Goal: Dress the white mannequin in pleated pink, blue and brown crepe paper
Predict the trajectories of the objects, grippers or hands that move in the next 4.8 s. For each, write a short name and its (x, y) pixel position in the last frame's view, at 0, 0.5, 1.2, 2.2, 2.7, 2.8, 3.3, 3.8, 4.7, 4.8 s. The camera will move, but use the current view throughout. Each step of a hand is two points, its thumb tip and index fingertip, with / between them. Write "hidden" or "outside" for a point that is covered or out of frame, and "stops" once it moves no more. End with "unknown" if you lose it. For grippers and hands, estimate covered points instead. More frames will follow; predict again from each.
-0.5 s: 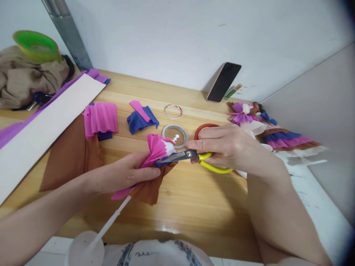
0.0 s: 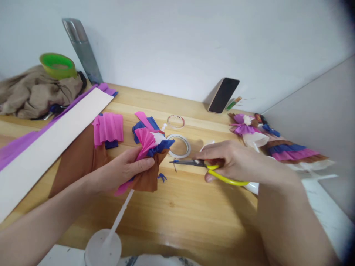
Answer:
scissors with red and yellow handles: (204, 163) (177, 162) (182, 176) stops
white mannequin with pink and blue pleated paper: (144, 163) (142, 154) (156, 147) (156, 158) (157, 158) (157, 159) (158, 160) (156, 159) (171, 168) (170, 166)
small pleated brown crepe paper: (148, 177) (152, 165) (166, 155) (165, 153) (165, 153) (166, 153) (167, 153) (167, 153) (215, 121) (213, 122)
left hand: (157, 159)/(156, 161) (152, 146)/(149, 149) (168, 140)/(159, 144) (162, 135)/(167, 140) (167, 141)/(165, 145) (167, 141)/(164, 146) (170, 143)/(166, 145) (161, 135)/(168, 142) (183, 161)/(175, 163) (182, 159)/(173, 161)
right hand: (203, 172)/(195, 168) (187, 164)/(183, 163) (166, 148)/(167, 143) (163, 145)/(170, 152) (165, 145)/(169, 155) (164, 144)/(170, 155) (165, 144)/(171, 154) (165, 146)/(172, 155) (224, 113)/(223, 127) (222, 113)/(221, 129)

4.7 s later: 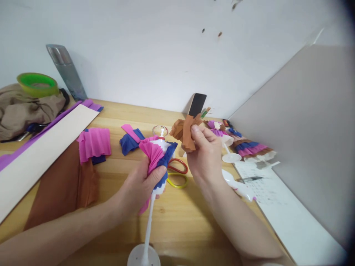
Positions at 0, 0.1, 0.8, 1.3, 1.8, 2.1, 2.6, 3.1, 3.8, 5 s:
white mannequin with pink and blue pleated paper: (158, 174) (156, 173) (146, 166) (146, 168) (147, 170) stops
small pleated brown crepe paper: (186, 132) (184, 132) (160, 156) (157, 160) (156, 160) (155, 161) stops
left hand: (166, 167)/(160, 170) (165, 165)/(159, 169) (153, 153)/(148, 159) (153, 154)/(151, 156) (153, 155)/(152, 153) (151, 152)/(153, 153) (158, 158)/(156, 160) (158, 156)/(154, 158) (156, 155)/(155, 156) (154, 154)/(155, 154)
right hand: (190, 125)/(192, 136) (188, 126)/(191, 137) (158, 151)/(166, 158) (154, 154)/(161, 162) (155, 152)/(161, 162) (154, 154)/(162, 165) (155, 151)/(159, 163) (152, 153)/(157, 163) (155, 151)/(160, 158) (150, 156)/(158, 162)

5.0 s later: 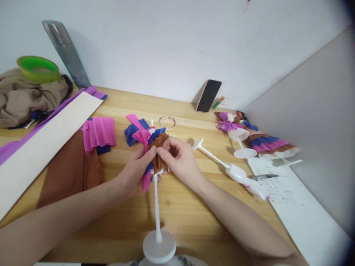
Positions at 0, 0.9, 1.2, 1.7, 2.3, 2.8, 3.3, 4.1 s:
white mannequin with pink and blue pleated paper: (154, 164) (152, 167) (151, 167) (153, 169) (152, 169) (154, 170) (152, 169) (135, 155)
small pleated brown crepe paper: (159, 153) (157, 155) (157, 156) (159, 159) (157, 160) (158, 155) (155, 156) (140, 141)
left hand: (160, 147)/(161, 146) (162, 150)/(162, 148) (161, 149)/(161, 146) (165, 150)/(164, 152) (162, 152)/(163, 154) (159, 149)/(167, 156) (158, 150)/(164, 157) (139, 138)/(146, 145)
right hand: (156, 149)/(165, 155) (156, 160)/(165, 155) (154, 157)/(164, 156) (158, 148)/(170, 160) (159, 152)/(166, 162) (159, 150)/(166, 160) (157, 151)/(164, 159) (171, 149)/(176, 152)

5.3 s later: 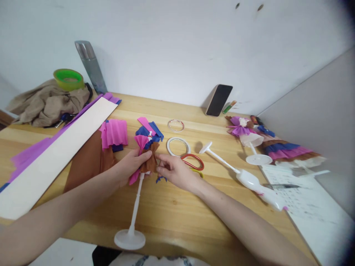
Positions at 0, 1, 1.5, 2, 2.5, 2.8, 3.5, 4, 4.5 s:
left hand: (153, 152)/(154, 158) (158, 152)/(159, 160) (145, 141)/(159, 159) (150, 156)/(160, 156) (149, 151)/(154, 153) (150, 148)/(160, 152) (157, 152)/(152, 161) unknown
right hand: (158, 170)/(153, 168) (154, 166)/(158, 172) (153, 165)/(155, 173) (154, 166)/(156, 171) (155, 165)/(159, 170) (156, 163)/(160, 168) (157, 164)/(162, 169) (158, 166)/(160, 170) (161, 163)/(164, 169)

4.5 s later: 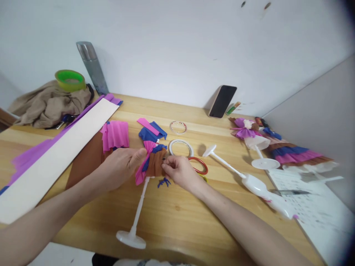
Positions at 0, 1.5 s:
small pleated brown crepe paper: (156, 163) (163, 164)
narrow pink crepe paper strip: (148, 126) (147, 113)
left hand: (145, 150)/(138, 169) (136, 115)/(135, 118)
right hand: (163, 166)/(166, 173) (174, 150)/(176, 153)

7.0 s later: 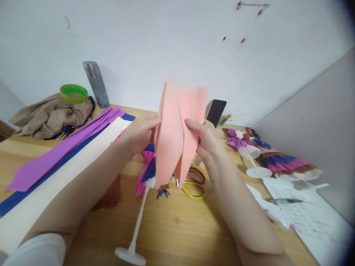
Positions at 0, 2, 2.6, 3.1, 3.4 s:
peach crepe paper sheets: (177, 133) (173, 137) (172, 148) (173, 137) (175, 128)
left hand: (169, 118)/(170, 126) (165, 129)/(164, 122) (177, 131)/(182, 130) (167, 124)/(172, 121) (168, 125)/(166, 121)
right hand: (185, 121)/(186, 117) (186, 123)/(186, 118) (180, 123)/(179, 120) (188, 120)/(189, 119) (199, 114)/(201, 117)

